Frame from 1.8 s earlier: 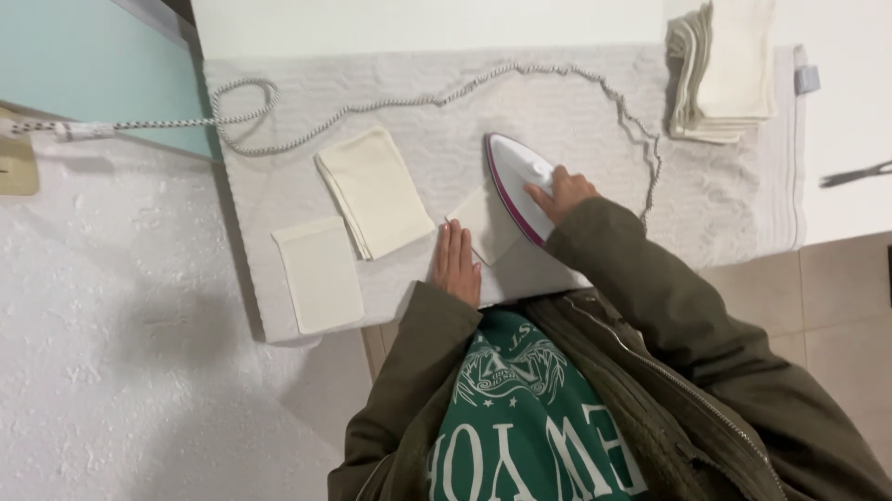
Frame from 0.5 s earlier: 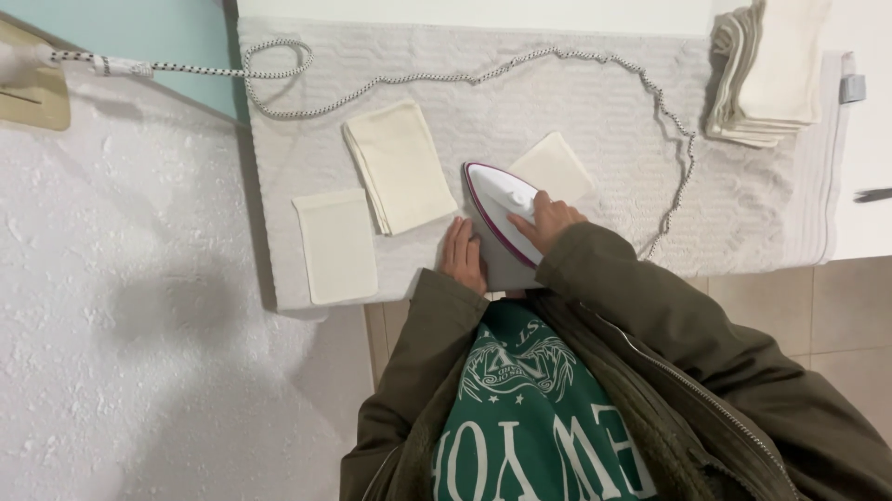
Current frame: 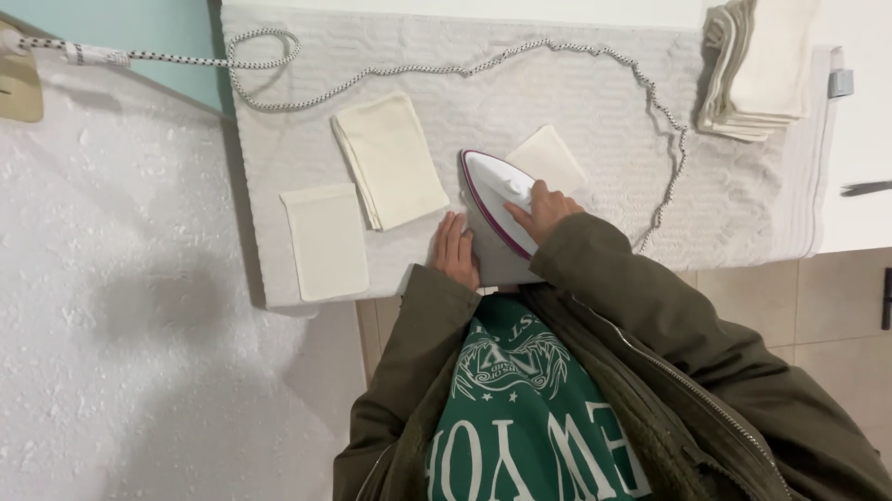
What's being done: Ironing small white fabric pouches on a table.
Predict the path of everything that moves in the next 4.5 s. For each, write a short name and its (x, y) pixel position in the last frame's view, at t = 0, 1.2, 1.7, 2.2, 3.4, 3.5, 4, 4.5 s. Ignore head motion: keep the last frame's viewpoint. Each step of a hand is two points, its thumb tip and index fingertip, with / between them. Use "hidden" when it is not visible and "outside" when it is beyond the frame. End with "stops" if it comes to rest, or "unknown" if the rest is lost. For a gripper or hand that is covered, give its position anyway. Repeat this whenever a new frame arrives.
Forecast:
white and magenta iron: (502, 202) (528, 173) (542, 177) (553, 173) (602, 185) (614, 187) (647, 186) (673, 159)
white fabric pouch: (537, 170) (537, 170) (537, 170) (537, 170) (553, 163) (559, 166) (564, 180) (615, 100)
left hand: (462, 249)/(467, 232) (475, 253)/(491, 222) (493, 228)/(494, 204) (526, 207)/(506, 165) (522, 179)/(510, 146) (531, 158)/(522, 125) (552, 136)/(543, 126) (569, 165)/(579, 158)
right hand: (507, 206)/(537, 200) (533, 180)/(564, 183) (546, 177)/(577, 178) (556, 170)/(587, 172) (609, 186)/(637, 188) (621, 187)/(647, 191) (659, 189)/(678, 196) (684, 165)/(706, 167)

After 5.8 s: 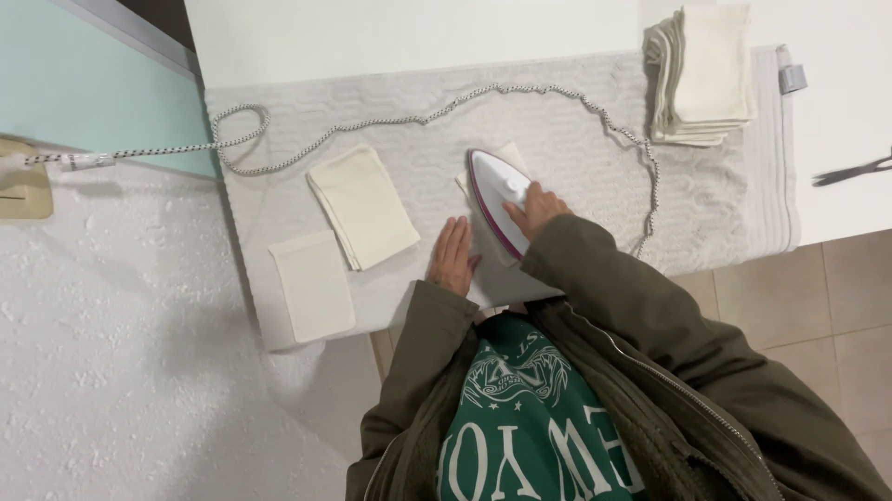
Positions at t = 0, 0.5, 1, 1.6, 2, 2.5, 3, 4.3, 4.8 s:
white and magenta iron: (503, 202) (499, 208) (496, 213) (494, 210) (496, 214) (501, 205) (511, 195) (538, 198) (575, 174)
white fabric pouch: (502, 192) (502, 192) (502, 192) (502, 192) (502, 192) (502, 192) (502, 192) (502, 192) (516, 207)
left hand: (476, 258)/(469, 227) (473, 255)/(465, 225) (454, 258)/(457, 226) (457, 252)/(459, 235) (456, 255)/(460, 237) (457, 255)/(460, 239) (483, 227)/(469, 192) (488, 216)/(473, 191) (495, 171)/(480, 156)
right hand: (505, 206)/(532, 203) (503, 214)/(530, 208) (498, 210)/(525, 205) (498, 213)/(525, 208) (501, 214)/(530, 210) (508, 212)/(536, 212) (516, 206)/(547, 200) (543, 202)/(573, 201) (577, 169)/(604, 171)

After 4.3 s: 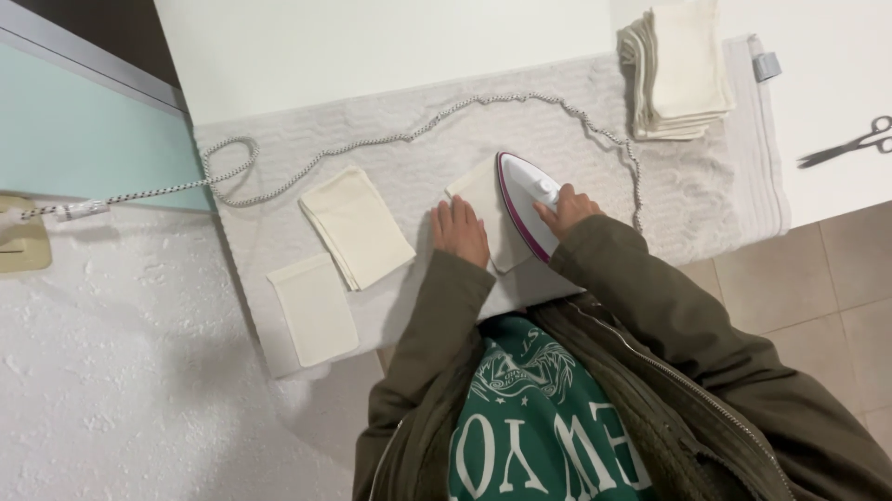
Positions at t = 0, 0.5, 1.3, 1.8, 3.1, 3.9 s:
white and magenta iron: (531, 205) (565, 178) (570, 178) (570, 178) (582, 179) (578, 179)
white fabric pouch: (495, 212) (510, 215) (410, 314) (308, 322) (321, 315) (321, 315)
left hand: (483, 226)/(466, 203) (486, 181)/(470, 167) (425, 289)/(402, 272) (331, 351)/(335, 340) (396, 266)/(393, 258) (390, 265)/(396, 261)
right hand: (536, 208)/(565, 205) (567, 173)/(593, 172) (430, 288)/(413, 261) (292, 281)/(292, 265) (588, 175)/(611, 150) (579, 178)/(597, 163)

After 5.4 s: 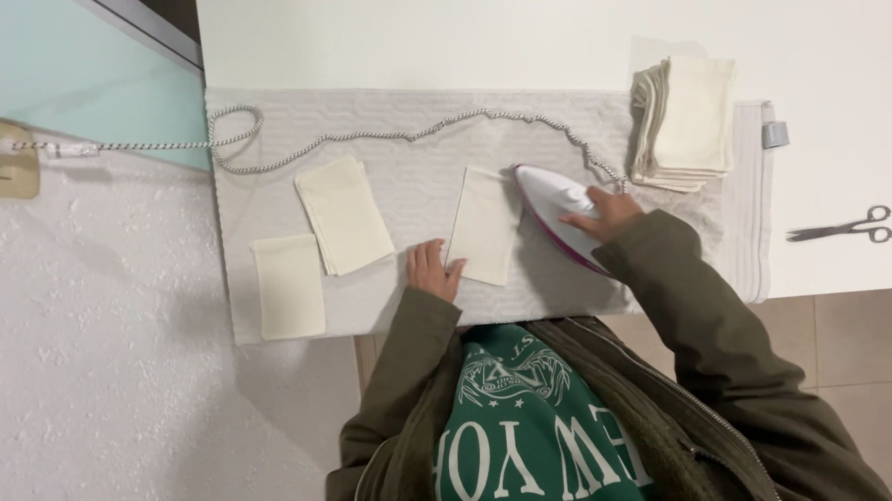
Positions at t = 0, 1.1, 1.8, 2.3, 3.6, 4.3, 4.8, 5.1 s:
white and magenta iron: (566, 216) (583, 183) (532, 220) (514, 217) (466, 240) (457, 242) stops
left hand: (465, 262)/(451, 247) (485, 242)/(479, 237) (454, 232)/(443, 225) (446, 227)/(436, 233) (431, 267)/(427, 245) (423, 287)/(417, 251) (416, 282)/(418, 250) (413, 278)/(416, 248)
right hand: (563, 220)/(583, 203) (582, 181)/(611, 172) (537, 227)/(561, 219) (514, 220)/(539, 220) (468, 243)/(494, 238) (460, 242)/(485, 242) stops

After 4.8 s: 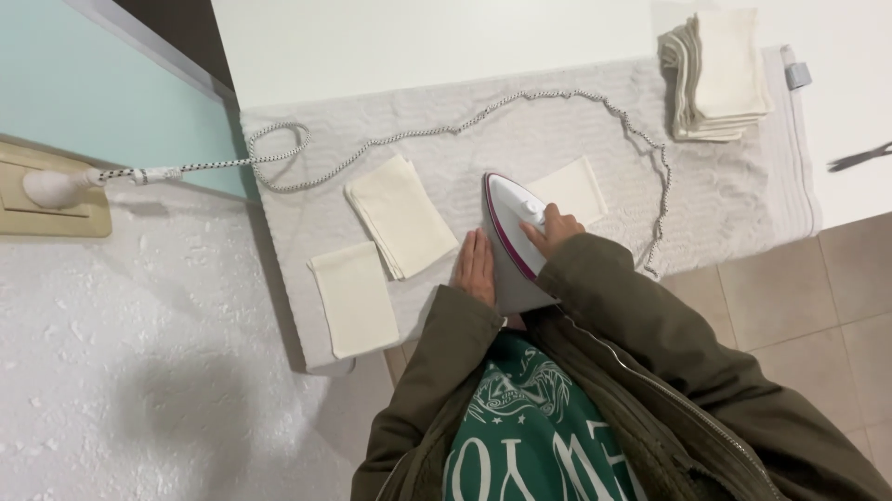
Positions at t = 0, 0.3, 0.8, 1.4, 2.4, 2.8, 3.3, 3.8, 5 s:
white and magenta iron: (517, 224) (519, 227) (518, 222) (522, 222) (542, 213) (552, 209) (561, 204) (569, 199) (587, 194)
left hand: (489, 271)/(486, 238) (485, 267)/(486, 236) (489, 271)/(486, 236) (482, 269)/(483, 235) (512, 231)/(497, 198) (521, 230)/(500, 197) (529, 224)/(513, 189) stops
right hand: (522, 226)/(547, 219) (524, 229)/(548, 223) (523, 226)/(549, 223) (526, 225)/(552, 220) (546, 215)/(572, 211) (553, 208)/(580, 207) (564, 203)/(589, 204) (570, 195)/(598, 195) (589, 186)/(617, 189)

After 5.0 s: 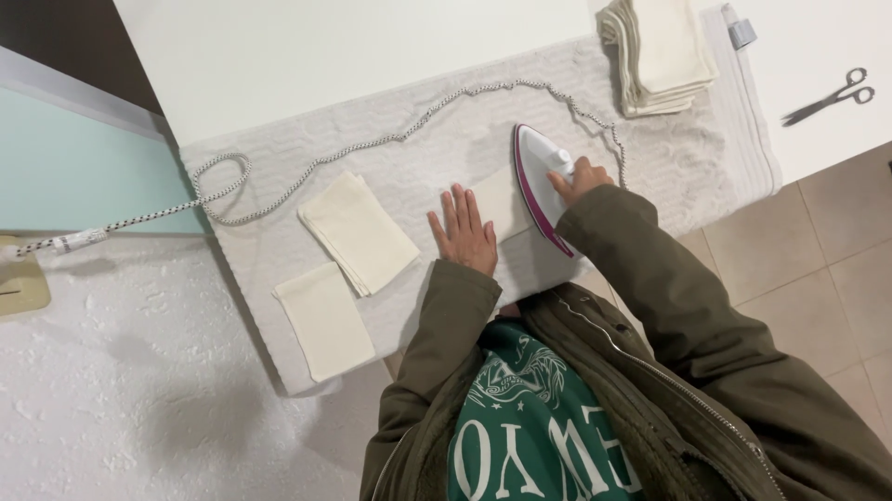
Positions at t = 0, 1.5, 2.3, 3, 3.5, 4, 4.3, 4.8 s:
white and magenta iron: (546, 185) (607, 144) (583, 156) (526, 183) (515, 193) (497, 203) (484, 206) (476, 217)
white fabric pouch: (500, 205) (498, 183) (498, 213) stops
left hand: (489, 224)/(466, 191) (459, 206)/(454, 193) (476, 243)/(469, 218) (472, 249)/(460, 220) (474, 248)/(459, 220) (470, 248)/(455, 218) (470, 246)/(454, 218) (461, 261)/(443, 236)
right hand: (548, 177)/(576, 175) (520, 159)/(521, 152) (583, 143)/(601, 141) (525, 177)/(552, 174) (512, 188)/(538, 182) (497, 205)/(523, 196) (485, 210)/(510, 198) (474, 219)/(499, 207)

